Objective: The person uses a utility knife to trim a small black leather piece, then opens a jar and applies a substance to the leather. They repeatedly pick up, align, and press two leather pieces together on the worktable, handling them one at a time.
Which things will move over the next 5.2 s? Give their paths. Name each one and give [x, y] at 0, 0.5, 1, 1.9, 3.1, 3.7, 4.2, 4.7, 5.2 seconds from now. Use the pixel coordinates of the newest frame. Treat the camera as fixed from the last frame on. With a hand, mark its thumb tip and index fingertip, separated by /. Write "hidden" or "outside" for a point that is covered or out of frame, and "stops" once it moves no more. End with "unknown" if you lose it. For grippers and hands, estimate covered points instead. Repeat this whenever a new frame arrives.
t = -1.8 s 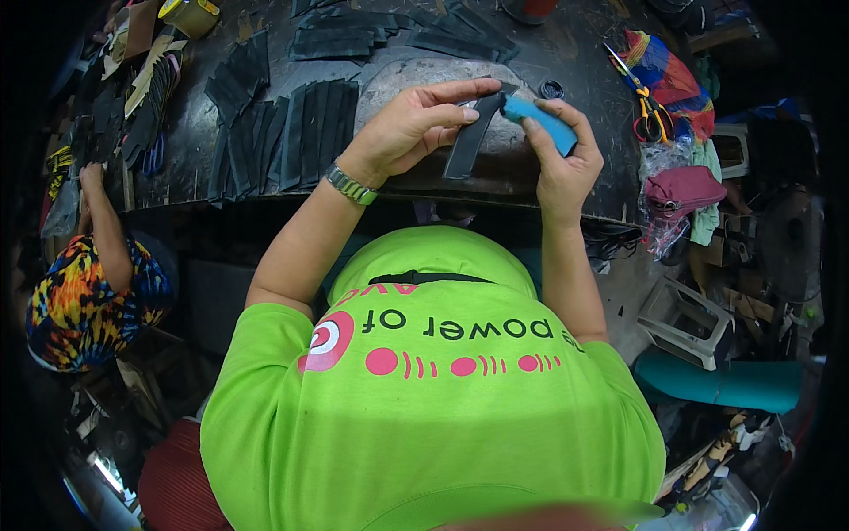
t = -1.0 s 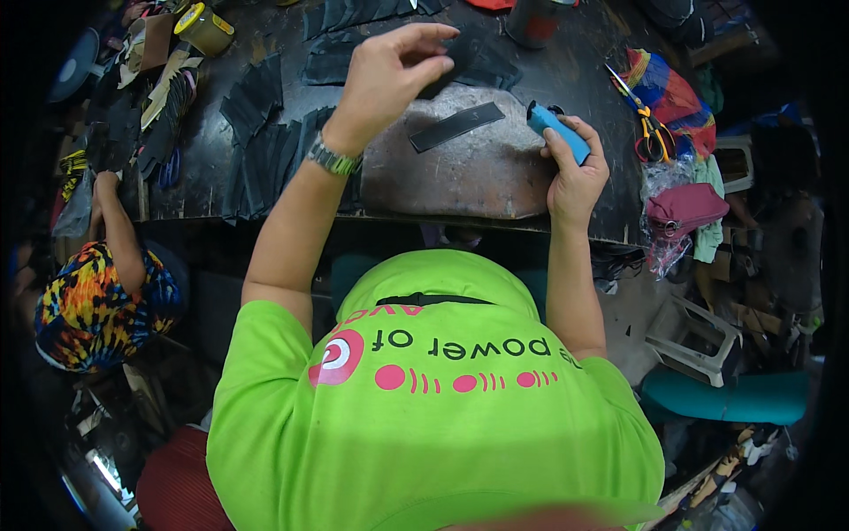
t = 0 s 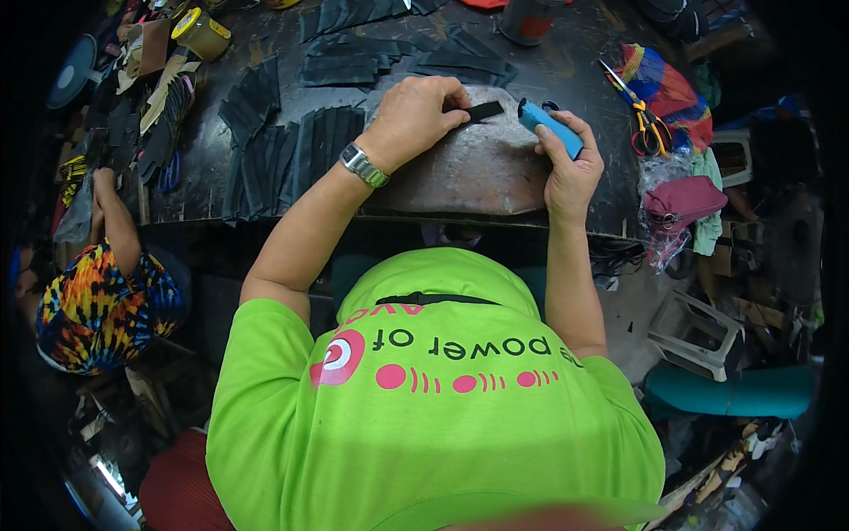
black leather strip: [470, 114] [479, 136] [483, 144] [480, 145] [479, 163] [464, 143] [469, 54] hidden hidden
blue hand tool: [550, 129] [549, 137] [536, 149] [525, 158] [556, 144] [496, 186] [572, 132] [574, 132] [577, 105]
left hand: [461, 117]/[458, 107] [474, 120]/[483, 93] [480, 135]/[496, 107] [478, 133]/[495, 105] [476, 152]/[496, 126] [463, 132]/[479, 107] [453, 46]/[465, 33] [466, 136]/[482, 117] [470, 167]/[480, 152]
right hand: [538, 130]/[552, 113] [539, 140]/[552, 122] [525, 148]/[539, 132] [513, 161]/[526, 145] [547, 141]/[560, 129] [486, 194]/[495, 171] [562, 131]/[576, 121] [564, 134]/[578, 124] [570, 105]/[581, 90]

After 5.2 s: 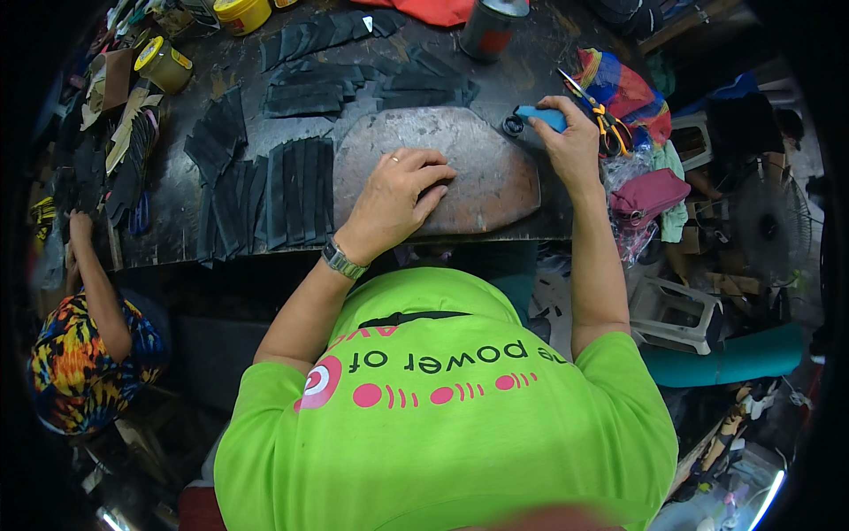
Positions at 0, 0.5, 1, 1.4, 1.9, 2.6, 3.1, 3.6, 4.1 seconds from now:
blue hand tool: [541, 118] [561, 112] [548, 83] stops
gray metal can with red label: [491, 28] [491, 28] [491, 28] [491, 28] [490, 19] [505, 38] [517, 43] [522, 44] [527, 43]
small round can cap: [513, 126] [513, 126] [513, 126] [513, 126] [516, 125] [580, 61] [556, 23] [554, 19] [535, 10]
left hand: [441, 188]/[450, 173] [442, 193]/[447, 182] [440, 193]/[448, 180] [445, 184]/[453, 165] [496, 51]/outside [524, 63]/[488, 14] [531, 73]/[496, 21] [532, 74]/[500, 24] [533, 75]/[504, 26]
right hand: [533, 117]/[543, 102] [558, 110]/[569, 105] [546, 83]/[554, 80] [549, 98]/[567, 81] [504, 140]/[516, 112] [560, 71]/[575, 58] [551, 39]/[558, 18] [555, 35]/[556, 8] [546, 34]/[529, 5]

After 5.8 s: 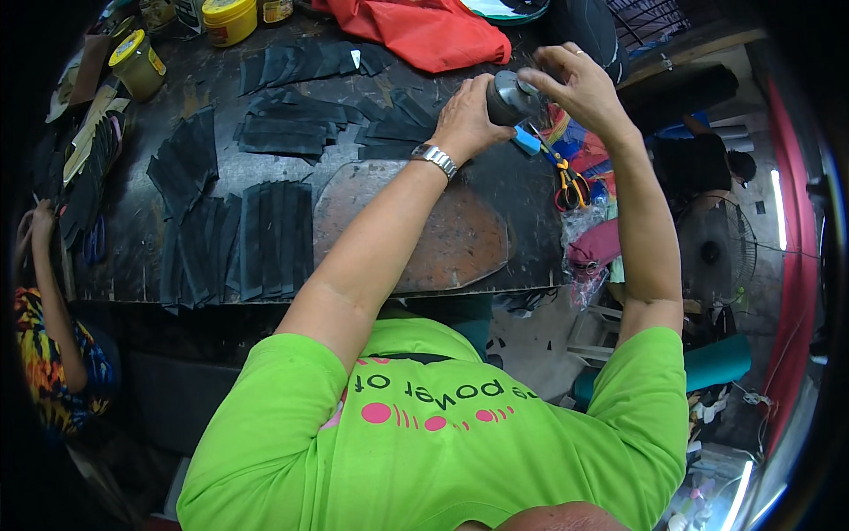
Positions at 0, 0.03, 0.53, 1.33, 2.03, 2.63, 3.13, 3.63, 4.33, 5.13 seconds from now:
gray metal can with red label: [508, 100] [509, 100] [511, 100] [512, 99] [510, 98] [449, 13] [205, 31] [207, 38] stops
small round can cap: [527, 82] [527, 82] [529, 84] [529, 83] [530, 82] outside outside [200, 8] [197, 1] [197, 1]
left hand: [510, 134]/[492, 81] [510, 134]/[492, 81] [512, 134]/[493, 79] [515, 136]/[493, 83] [513, 136]/[489, 81] [485, 44]/outside [238, 35]/[184, 29] [233, 39]/[184, 38] [396, 288]/[402, 270] [426, 283]/[430, 266]
right hand: [519, 80]/[535, 64] [521, 82]/[530, 63] [527, 85]/[527, 66] [522, 86]/[535, 79] [522, 87]/[533, 79] [456, 199]/[455, 183] [449, 207]/[445, 200] [451, 208]/[448, 202] [434, 190]/[429, 178] [213, 49]/outside

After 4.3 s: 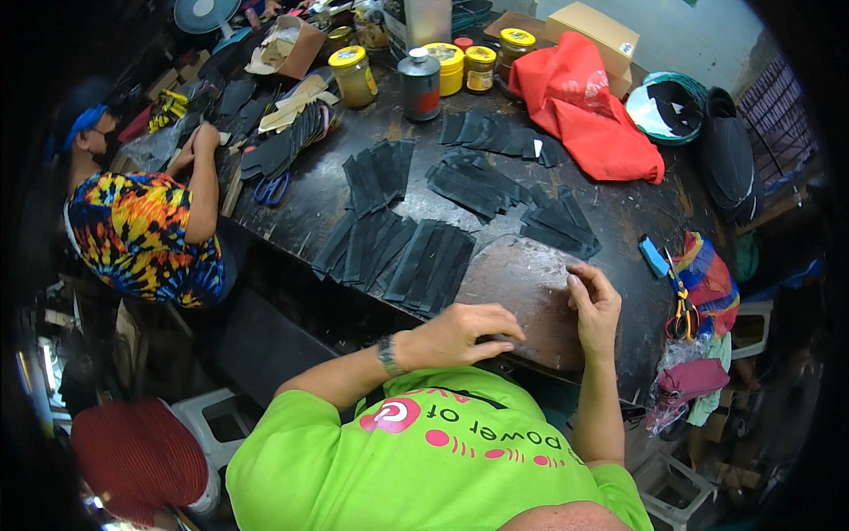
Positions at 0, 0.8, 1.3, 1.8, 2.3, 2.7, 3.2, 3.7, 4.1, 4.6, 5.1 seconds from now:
glass jar of amber glue: [513, 56] [513, 56] [513, 56] [511, 63] [525, 61] [576, 128] [643, 274] [645, 274] [635, 275] [629, 271] [602, 351]
yellow jar lid: [517, 37] [517, 37] [517, 37] [512, 36] [526, 38] [590, 106] [680, 281] [665, 278] [657, 282] [656, 283] [652, 334]
left hand: [508, 345]/[519, 332] [533, 354]/[542, 341] [531, 365]/[540, 350] [533, 371]/[541, 359] [531, 363]/[543, 352] [526, 351]/[534, 341] [549, 339]/[564, 317] [643, 305]/[656, 253] [638, 305]/[650, 261] [639, 319]/[653, 263] [600, 377]/[641, 347]
right hand: [569, 280]/[568, 269] [423, 94]/[444, 38] [412, 88]/[430, 39] [486, 34]/[506, 14] [508, 48]/[530, 24] [546, 21]/outside [651, 274]/[689, 258] [641, 268]/[682, 260] [638, 275]/[671, 259] [631, 281]/[669, 251] [635, 344]/[652, 298]

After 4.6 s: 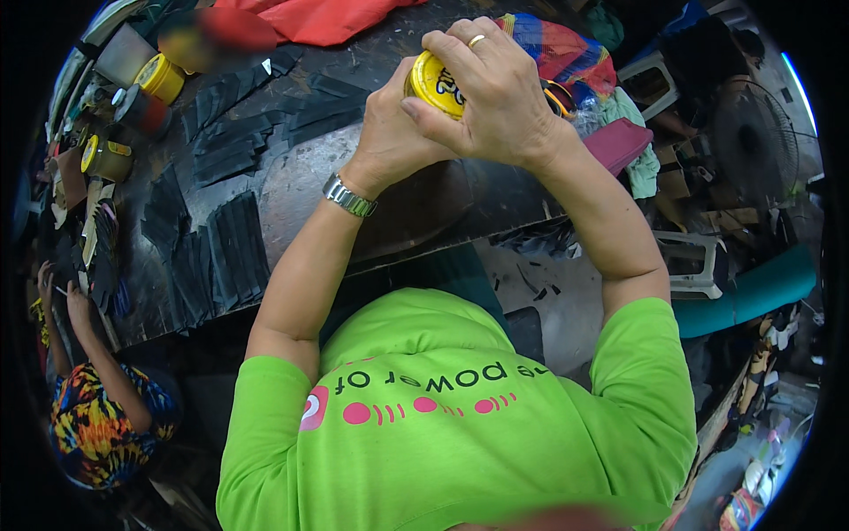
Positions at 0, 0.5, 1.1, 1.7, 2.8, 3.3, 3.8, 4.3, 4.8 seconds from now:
glass jar of amber glue: [422, 96] [453, 197] [492, 142] [471, 107] [476, 100] [484, 110] [474, 98] [486, 91] [487, 91]
yellow jar lid: [440, 84] [478, 141] [558, 88] [569, 90] [555, 108] stops
left hand: [472, 134]/[442, 68] [457, 231]/[496, 161] [494, 191]/[492, 115] [483, 149]/[464, 77] [491, 149]/[472, 75] [491, 155]/[473, 75] [484, 143]/[463, 69] [469, 140]/[462, 73] [469, 131]/[461, 75]
right hand: [411, 105]/[430, 40] [459, 169]/[443, 103] [605, 62]/[534, 48] [559, 91]/[577, 64] [563, 13]/outside [485, 136]/[507, 69] [471, 138]/[495, 70] [469, 121]/[528, 70] [478, 115]/[527, 68]

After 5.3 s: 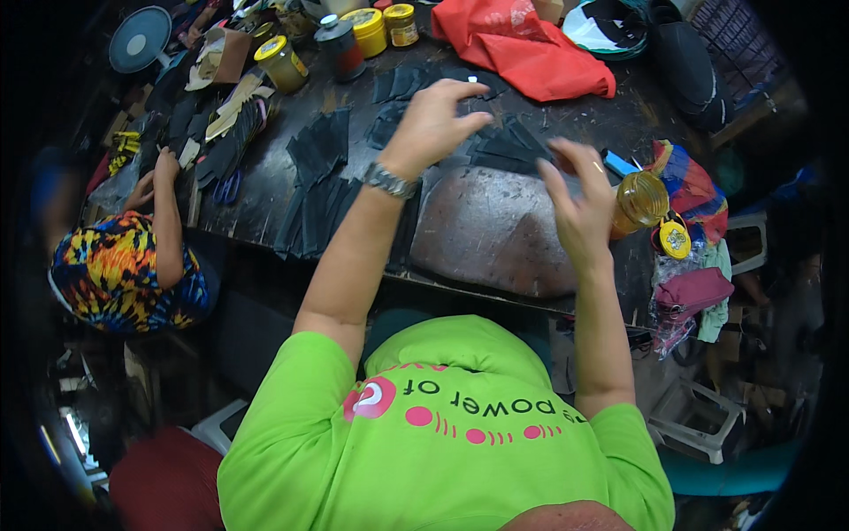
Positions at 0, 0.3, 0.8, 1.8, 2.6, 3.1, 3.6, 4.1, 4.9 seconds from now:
red fabric bag: [520, 50] [516, 37] [516, 35] [522, 41] [521, 43] [527, 45] [553, 34] [631, 68] [639, 86]
left hand: [491, 120]/[486, 91] [499, 202]/[508, 172] [521, 239]/[529, 217] [533, 264]/[543, 244] [532, 275]/[544, 255] stops
right hand: [544, 171]/[556, 147] [480, 63]/[501, 36] [499, 34]/[508, 15] [523, 32]/[527, 26] [523, 67]/[518, 37] [547, 76]/[554, 48] [608, 35]/[604, 25] [687, 76]/[689, 75] [690, 128]/[694, 121]

